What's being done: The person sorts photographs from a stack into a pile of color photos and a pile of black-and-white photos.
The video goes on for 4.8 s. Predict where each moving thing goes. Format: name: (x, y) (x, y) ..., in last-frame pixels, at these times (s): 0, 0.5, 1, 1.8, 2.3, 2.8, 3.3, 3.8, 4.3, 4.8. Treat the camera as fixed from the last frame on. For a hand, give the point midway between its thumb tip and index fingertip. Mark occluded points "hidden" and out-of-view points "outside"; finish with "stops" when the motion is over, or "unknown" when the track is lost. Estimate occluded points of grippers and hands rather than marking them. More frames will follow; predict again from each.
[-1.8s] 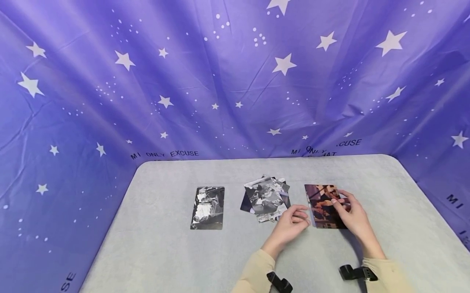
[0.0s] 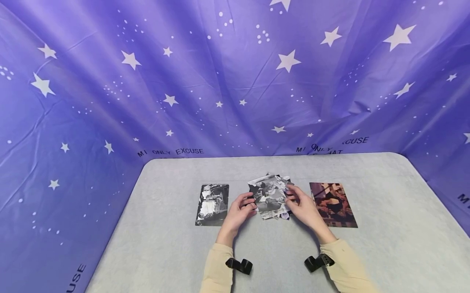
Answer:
black-and-white photo with gray patchy scene: (269, 196) (269, 197) (268, 199) (258, 196) (250, 197) (242, 197) (233, 197) (221, 200) (213, 204) (213, 204)
left hand: (257, 201) (255, 202) (253, 201) (243, 200) (237, 201) (230, 200) (220, 200) (208, 202) (201, 208) (201, 207)
right hand: (290, 194) (289, 196) (286, 198) (275, 193) (268, 192) (260, 192) (249, 194) (237, 198) (230, 205) (230, 203)

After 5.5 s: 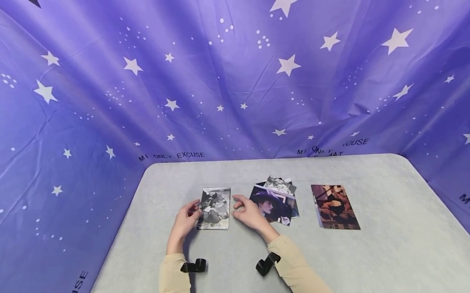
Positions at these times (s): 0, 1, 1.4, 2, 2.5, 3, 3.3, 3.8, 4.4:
left hand: (203, 207) (218, 206) (232, 208) (251, 216) (256, 218) (256, 216) (256, 215) (256, 212) (258, 212)
right hand: (236, 207) (257, 197) (267, 194) (282, 190) (285, 189) (285, 193) (284, 195) (285, 201) (283, 206)

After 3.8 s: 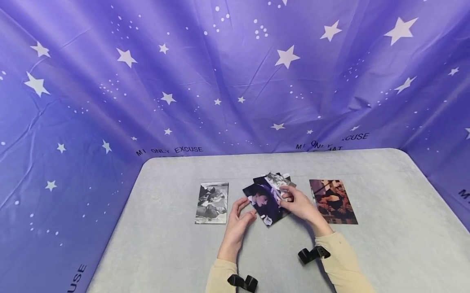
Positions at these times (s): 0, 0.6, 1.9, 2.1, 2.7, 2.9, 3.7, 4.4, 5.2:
purple-toned color portrait photo: (266, 204) (264, 204) (283, 203) (288, 204) (305, 205) (311, 205) (326, 203) (331, 201) (330, 201)
left hand: (254, 208) (256, 207) (270, 203) (274, 203) (292, 204) (297, 204) (316, 203) (318, 201) (298, 200)
right hand: (283, 197) (281, 202) (299, 203) (304, 203) (321, 202) (326, 202) (345, 200) (347, 197) (339, 197)

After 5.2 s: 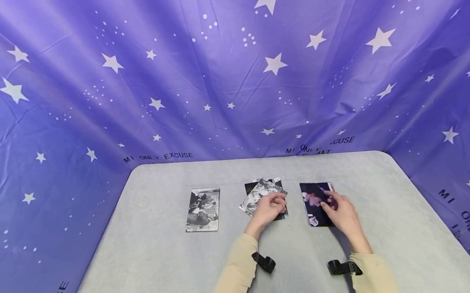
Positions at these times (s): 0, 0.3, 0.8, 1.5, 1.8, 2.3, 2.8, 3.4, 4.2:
black-and-white photo of dark-haired woman: (261, 200) (261, 200) (261, 200) (263, 203) (263, 205) (262, 204) (259, 204) (246, 204) (227, 207)
left hand: (289, 204) (277, 198) (258, 193) (251, 193) (252, 196) (252, 200) (248, 202) (235, 203) (215, 207)
right hand: (328, 199) (313, 202) (296, 205) (284, 206) (283, 206) (281, 204) (276, 202) (263, 200) (243, 203)

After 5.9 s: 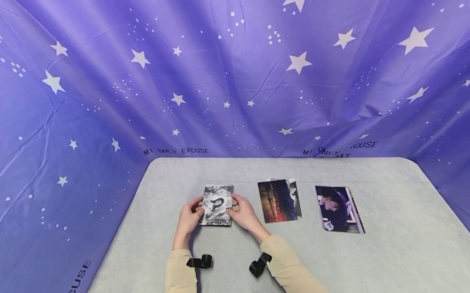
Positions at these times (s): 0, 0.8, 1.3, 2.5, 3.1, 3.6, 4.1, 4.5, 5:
dark red and blue color landscape photo: (277, 201) (277, 201) (277, 201) (277, 201) (278, 201) (280, 201) (279, 203) (281, 202) (290, 205)
left hand: (205, 205) (203, 203) (208, 203) (238, 207) (255, 208) (263, 206) (268, 206) (269, 206) (275, 206)
right hand: (233, 204) (242, 203) (256, 201) (290, 195) (299, 199) (299, 200) (300, 201) (298, 202) (304, 203)

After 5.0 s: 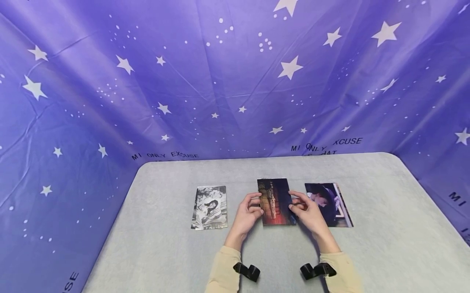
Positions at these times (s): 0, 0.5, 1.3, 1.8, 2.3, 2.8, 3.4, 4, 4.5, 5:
dark red and blue color landscape photo: (276, 202) (285, 202) (300, 201) (310, 201) (318, 202) (325, 204) stops
left hand: (266, 205) (275, 205) (290, 203) (300, 202) (310, 203) (317, 207) (314, 208) (298, 207) (276, 203) (260, 199)
right hand: (294, 200) (303, 201) (317, 200) (327, 200) (338, 202) (346, 204) (348, 204) (335, 199) (321, 199) (306, 200)

